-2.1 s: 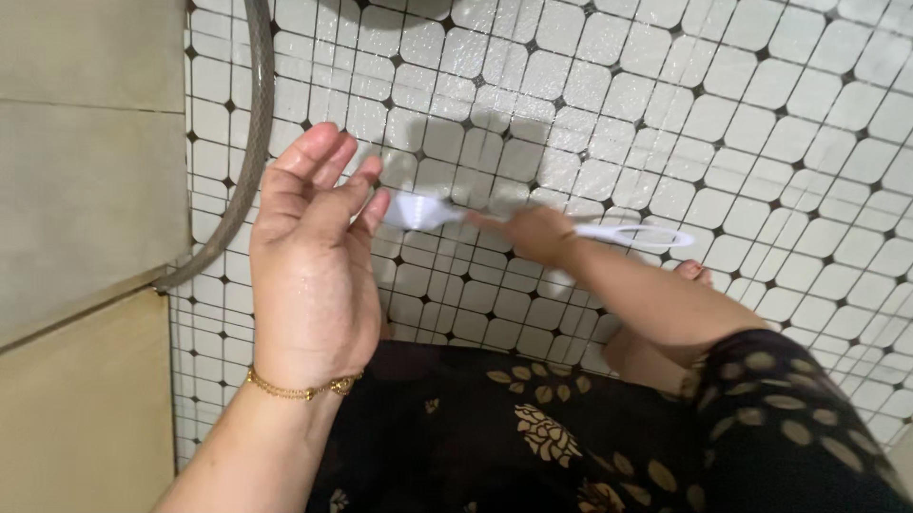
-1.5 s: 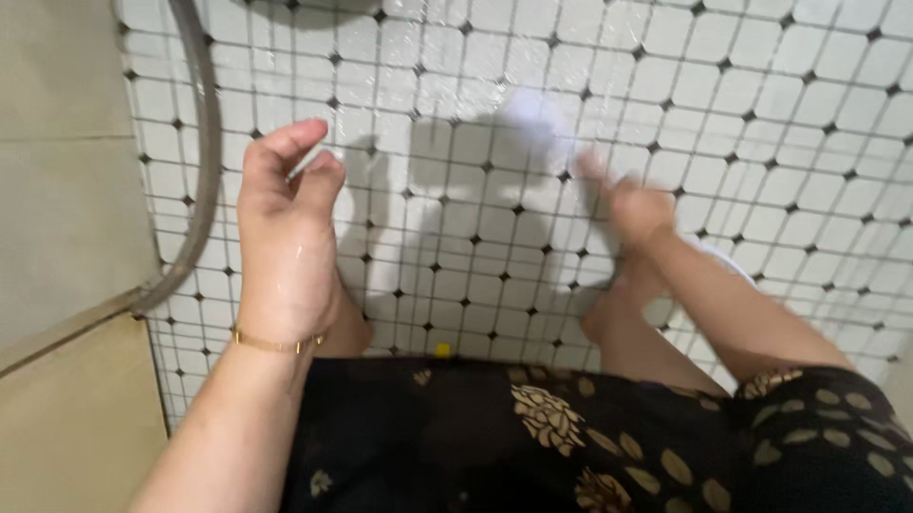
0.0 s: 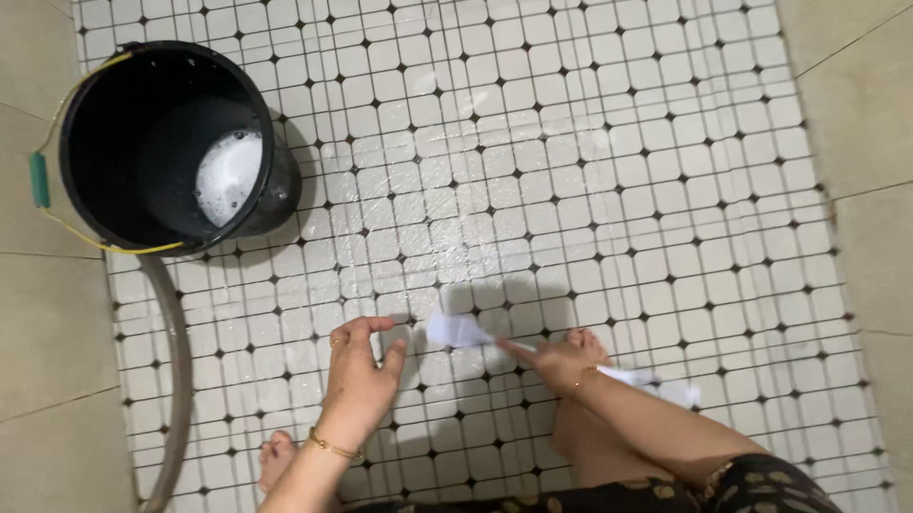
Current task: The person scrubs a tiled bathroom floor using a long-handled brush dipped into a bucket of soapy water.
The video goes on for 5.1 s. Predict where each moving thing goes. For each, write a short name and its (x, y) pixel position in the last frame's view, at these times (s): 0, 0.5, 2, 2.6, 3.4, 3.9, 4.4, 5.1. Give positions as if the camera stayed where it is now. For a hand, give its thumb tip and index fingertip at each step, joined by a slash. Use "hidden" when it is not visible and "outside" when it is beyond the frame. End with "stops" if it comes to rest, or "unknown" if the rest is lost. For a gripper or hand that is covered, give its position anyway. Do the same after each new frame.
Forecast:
white long-handled scrub brush: (556, 361) (531, 326) (579, 280) (522, 233) (534, 219) (454, 345) (405, 355) (453, 269)
left hand: (400, 343)/(387, 324) (379, 344)/(364, 325) (400, 336)/(384, 312) (411, 335)/(396, 309) (354, 338)/(334, 313) (317, 407)/(290, 381) (283, 470)/(240, 451) (204, 512)/(170, 496)
right hand: (557, 359)/(532, 325) (537, 324)/(515, 297) (570, 287)/(570, 266) (522, 223)/(509, 206) (514, 212)/(522, 210) (431, 351)/(418, 343) (398, 369)/(395, 357) (444, 294)/(430, 273)

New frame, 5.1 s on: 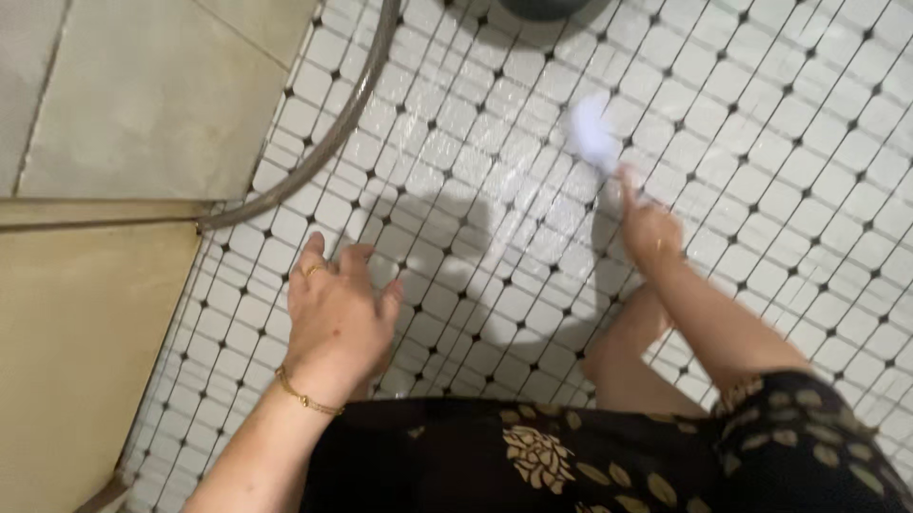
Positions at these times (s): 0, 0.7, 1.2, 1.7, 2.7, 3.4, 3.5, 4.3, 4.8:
white long-handled scrub brush: (645, 221) (534, 267) (532, 193) (524, 139) (522, 181) (570, 69) (534, 122) (502, 85) (496, 137)
grey-brown hose: (362, 93) (362, 93) (362, 93) (362, 93) (362, 93) (391, 62) (390, 61) (402, 52) (415, 35)
left hand: (396, 286)/(363, 248) (406, 294)/(370, 256) (413, 296)/(377, 257) (430, 308)/(396, 262) (422, 208)/(422, 197) (365, 156)/(353, 141) stops
right hand: (617, 236)/(613, 208) (508, 260)/(504, 249) (502, 193)/(505, 193) (512, 139)/(488, 100) (502, 175)/(484, 143) (552, 65)/(553, 29) (519, 136)/(523, 112) (472, 70)/(484, 77) (481, 131)/(455, 106)

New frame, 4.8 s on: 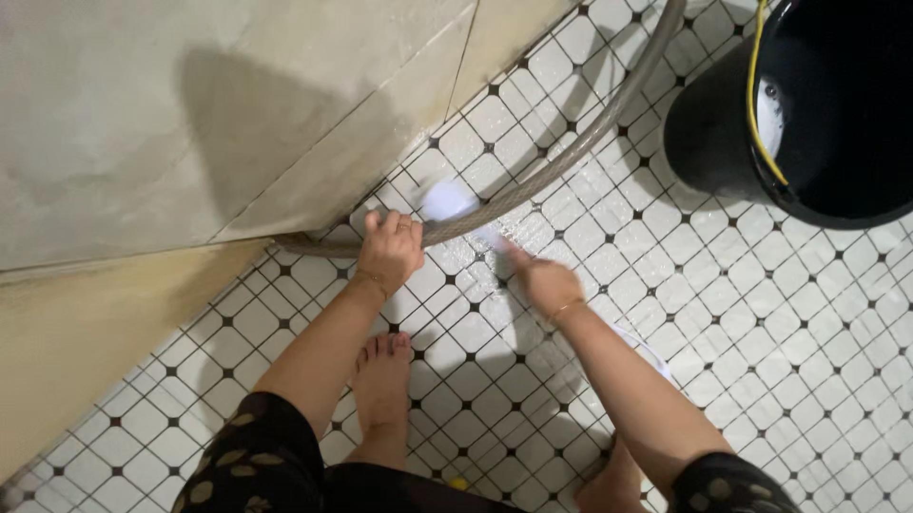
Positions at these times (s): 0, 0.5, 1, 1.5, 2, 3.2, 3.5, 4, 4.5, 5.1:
white long-handled scrub brush: (542, 278) (548, 293) (365, 264) (405, 201) (308, 309) (421, 274) (425, 273) (427, 249) (414, 294) (456, 234)
grey-brown hose: (539, 180) (493, 186) (493, 186) (493, 186) (493, 186) (493, 186) (493, 186) (497, 186) (485, 195) (511, 182)
left hand: (415, 246)/(411, 229) (495, 276)/(478, 275) (374, 263)/(376, 224) (421, 192)/(416, 193) (313, 305)/(318, 318) (361, 282)/(363, 260) (370, 260)/(372, 242) (397, 220)/(400, 207) (386, 233)/(388, 217) (392, 241)/(394, 230)
right hand: (530, 265)/(514, 231) (557, 267)/(556, 271) (501, 295)/(501, 286) (486, 305)/(483, 297) (469, 291)/(463, 279) (429, 179)/(439, 144) (431, 178)/(441, 145) (444, 174)/(465, 138) (412, 197)/(420, 165) (469, 159)/(484, 128)

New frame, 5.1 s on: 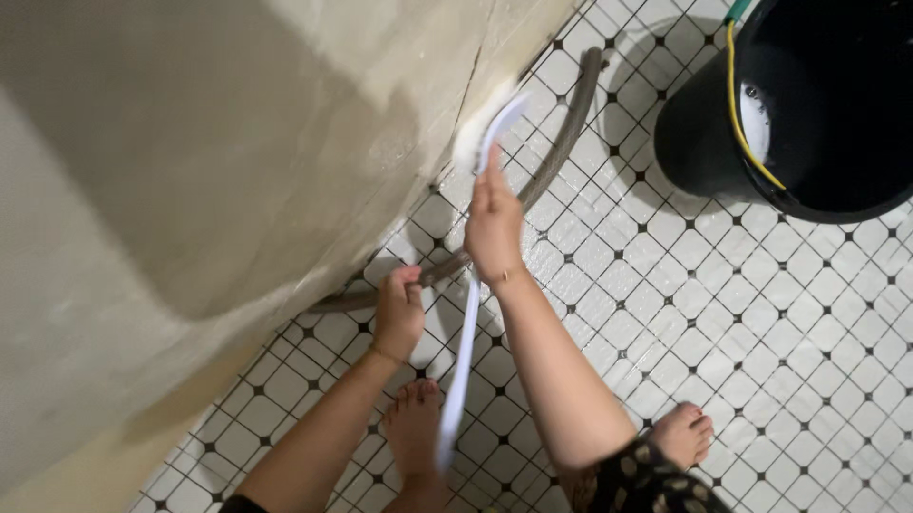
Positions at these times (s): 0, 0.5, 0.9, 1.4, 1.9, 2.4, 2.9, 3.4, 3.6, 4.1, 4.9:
white long-handled scrub brush: (475, 271) (497, 205) (460, 299) (610, 284) (690, 323) (639, 314) (600, 370) (702, 384) (696, 393) (740, 372) (685, 372)
black bucket with yellow handle: (802, 108) (802, 108) (802, 108) (802, 108) (802, 108) (802, 108) (802, 108) (802, 108) (802, 108) (802, 108) (819, 101)
grey-brown hose: (522, 205) (476, 241) (493, 214) (492, 208) (480, 219) (485, 216) (660, 205) stops
left hand: (414, 282)/(415, 270) (408, 279)/(412, 266) (411, 277)/(413, 267) (417, 261)/(418, 250) (404, 264)/(401, 244) (402, 262)/(401, 248) (527, 273)/(530, 247) (675, 224)/(698, 170) (687, 194)/(683, 152) (694, 192)/(649, 169) (683, 190)/(651, 177)
right hand: (476, 194)/(486, 159) (512, 150)/(543, 106) (447, 233)/(441, 220) (602, 256)/(619, 215) (675, 266)/(684, 264) (629, 284)/(632, 287) (527, 313)/(534, 313) (700, 351)/(703, 344) (691, 352)/(692, 345) (741, 335)/(739, 315) (691, 353)/(693, 318)

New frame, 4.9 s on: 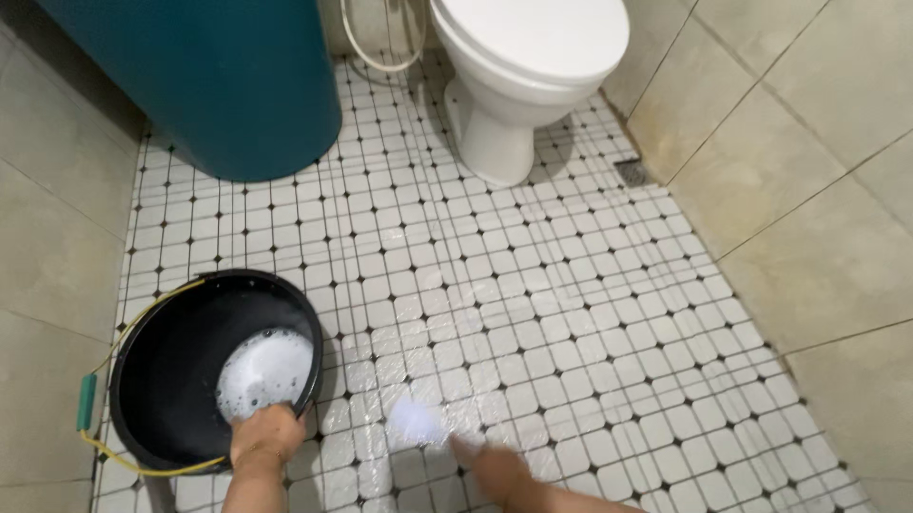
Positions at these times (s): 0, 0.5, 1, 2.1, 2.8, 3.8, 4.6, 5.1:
white long-handled scrub brush: (499, 476) (510, 424) (541, 404) outside outside (510, 422) (509, 389) (560, 438)
black bucket with yellow handle: (218, 370) (207, 356) (211, 366) (238, 360) (318, 369) (304, 356) (311, 359) (311, 359)
left hand: (304, 408)/(290, 412) (298, 412)/(286, 408) (319, 410)/(291, 424) (314, 432)/(303, 433) (405, 446)/(369, 455) (383, 425)/(353, 421) (395, 429)/(369, 383) (396, 423)/(368, 379)
right hand: (488, 457)/(468, 426) (494, 415)/(497, 393) (509, 414)/(509, 397) outside/(506, 477) outside/(543, 502) (492, 411)/(487, 383) (494, 368)/(489, 334) (538, 423)/(534, 394)

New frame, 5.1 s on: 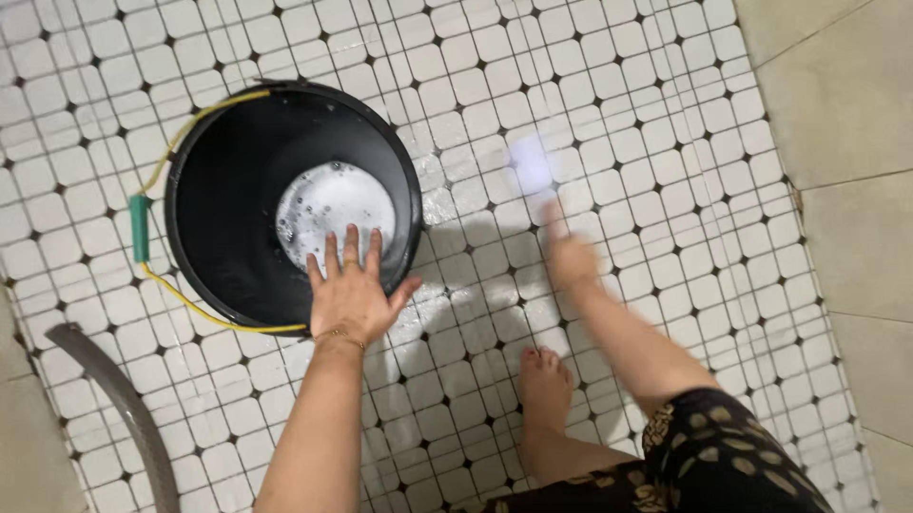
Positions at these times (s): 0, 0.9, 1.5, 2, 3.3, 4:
white long-handled scrub brush: (573, 266) (676, 333) (645, 362) (624, 368) (718, 396) (524, 285)
black bucket with yellow handle: (294, 208) (294, 208) (304, 210) (303, 224) (305, 240) (319, 253)
left hand: (420, 278)/(374, 228) (421, 283)/(372, 243) (430, 277)/(386, 299) (434, 282)/(396, 302) (439, 277)/(400, 298) (285, 325)/(213, 347)
right hand: (552, 254)/(547, 224) (656, 313)/(659, 271) (632, 347)/(612, 300) (607, 353)/(607, 348) (703, 391)/(690, 337) (499, 278)/(483, 236)

